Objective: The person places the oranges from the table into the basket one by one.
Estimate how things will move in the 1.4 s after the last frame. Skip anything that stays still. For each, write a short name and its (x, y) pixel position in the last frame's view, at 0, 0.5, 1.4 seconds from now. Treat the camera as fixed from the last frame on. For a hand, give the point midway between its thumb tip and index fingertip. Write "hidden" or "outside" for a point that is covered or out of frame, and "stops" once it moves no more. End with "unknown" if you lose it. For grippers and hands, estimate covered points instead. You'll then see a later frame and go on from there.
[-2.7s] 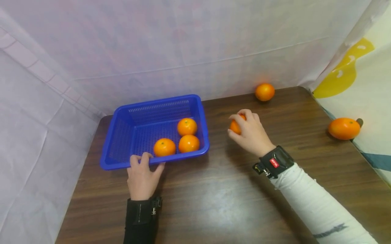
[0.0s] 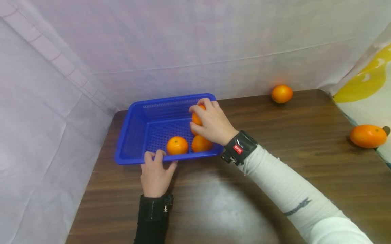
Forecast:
orange: (200, 115) (194, 119) (187, 113)
right hand: (190, 118) (184, 120) (177, 117)

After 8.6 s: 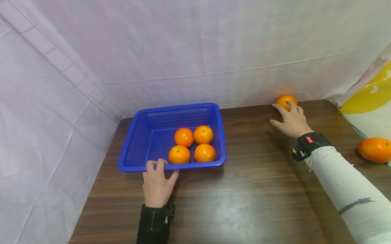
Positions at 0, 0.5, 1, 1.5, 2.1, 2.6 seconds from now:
right hand: (269, 112) (272, 110) (274, 110) (274, 109) (274, 107) (274, 105)

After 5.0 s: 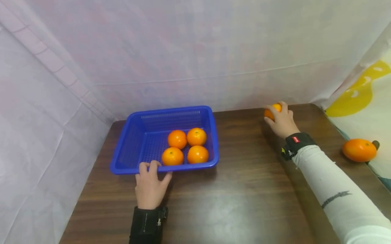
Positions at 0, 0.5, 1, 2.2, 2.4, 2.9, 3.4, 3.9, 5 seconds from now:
orange: (274, 112) (272, 113) (266, 116) (238, 118) (232, 118) (215, 119) (198, 124) (185, 133) (181, 139)
right hand: (263, 113) (261, 114) (255, 117) (227, 122) (222, 121) (206, 123) (189, 128) (175, 137) (171, 141)

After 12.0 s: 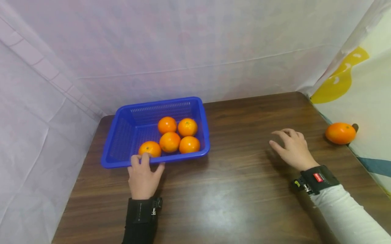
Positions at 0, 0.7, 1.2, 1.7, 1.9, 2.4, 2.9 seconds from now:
right hand: (269, 137) (285, 136) (300, 133) (309, 129) (312, 129) (318, 129) (326, 127)

